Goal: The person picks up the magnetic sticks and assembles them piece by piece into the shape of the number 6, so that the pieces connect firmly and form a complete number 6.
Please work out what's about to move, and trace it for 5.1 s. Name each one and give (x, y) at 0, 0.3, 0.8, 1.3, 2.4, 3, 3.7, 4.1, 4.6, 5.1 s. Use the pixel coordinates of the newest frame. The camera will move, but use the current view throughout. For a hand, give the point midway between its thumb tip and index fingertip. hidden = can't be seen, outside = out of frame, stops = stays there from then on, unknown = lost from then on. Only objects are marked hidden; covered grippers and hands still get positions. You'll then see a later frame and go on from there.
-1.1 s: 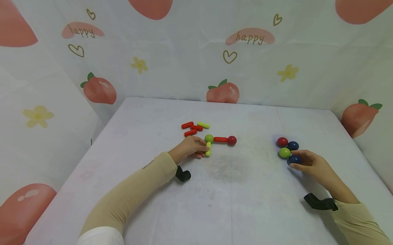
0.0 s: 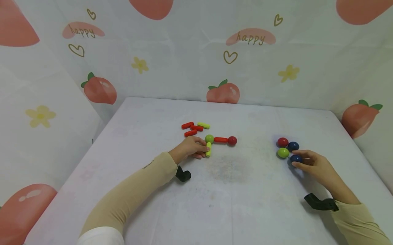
dark blue magnetic ball: (296, 160) (296, 157) (283, 152) (261, 152) (225, 160) (216, 160) (209, 160) stops
right hand: (292, 158) (292, 155) (280, 151) (258, 151) (223, 158) (214, 160) (208, 160) stops

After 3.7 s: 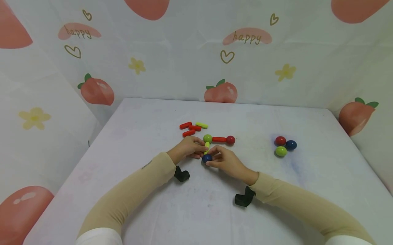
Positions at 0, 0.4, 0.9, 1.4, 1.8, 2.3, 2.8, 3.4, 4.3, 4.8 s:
left hand: (206, 148) (206, 148) (205, 147) (205, 147) (205, 147) (205, 147) (200, 140) (185, 123) (189, 134) (189, 134)

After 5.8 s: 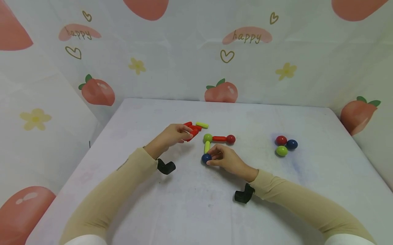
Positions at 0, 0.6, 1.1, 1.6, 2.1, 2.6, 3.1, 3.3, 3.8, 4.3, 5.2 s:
red magnetic stick: (192, 135) (198, 152) (198, 165) (199, 173) (201, 171) (204, 172) stops
left hand: (191, 134) (197, 152) (197, 164) (198, 172) (200, 171) (203, 172) stops
right hand: (206, 160) (206, 160) (206, 160) (206, 160) (206, 158) (206, 158) (206, 158) (206, 158) (206, 159) (206, 158) (226, 143)

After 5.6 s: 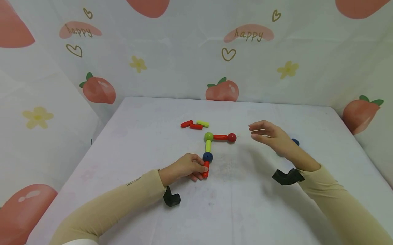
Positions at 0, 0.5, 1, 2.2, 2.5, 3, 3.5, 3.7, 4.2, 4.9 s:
lime green magnetic ball: (283, 150) (283, 150) (283, 150) (280, 153) (279, 153) (279, 152) (278, 150) (276, 149) (268, 147) (252, 151)
right hand: (250, 132) (271, 132) (281, 139) (275, 153) (276, 154) (275, 153) (273, 150) (272, 149) (265, 147) (249, 152)

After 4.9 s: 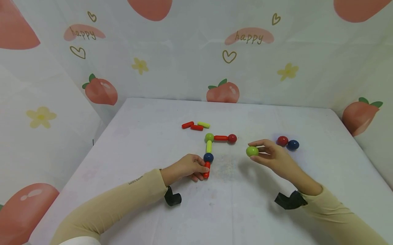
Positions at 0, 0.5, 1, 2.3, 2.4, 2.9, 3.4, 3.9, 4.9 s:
lime green magnetic ball: (252, 152) (238, 158) (225, 167) (209, 183) (208, 183) stops
right hand: (249, 152) (235, 159) (223, 168) (206, 185) (206, 185) (205, 184) (205, 183) (205, 183) (212, 170)

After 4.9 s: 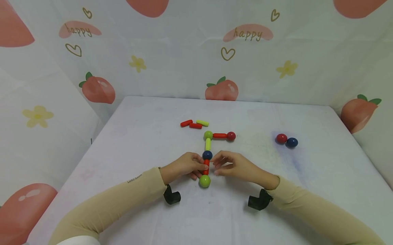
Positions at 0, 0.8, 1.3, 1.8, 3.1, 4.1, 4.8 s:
yellow-green magnetic stick: (202, 122) (202, 122) (202, 122) (202, 122) (202, 123) (210, 113) (221, 123)
right hand: (211, 169) (216, 126) (207, 114) (203, 112) (202, 124) (211, 114) (222, 124)

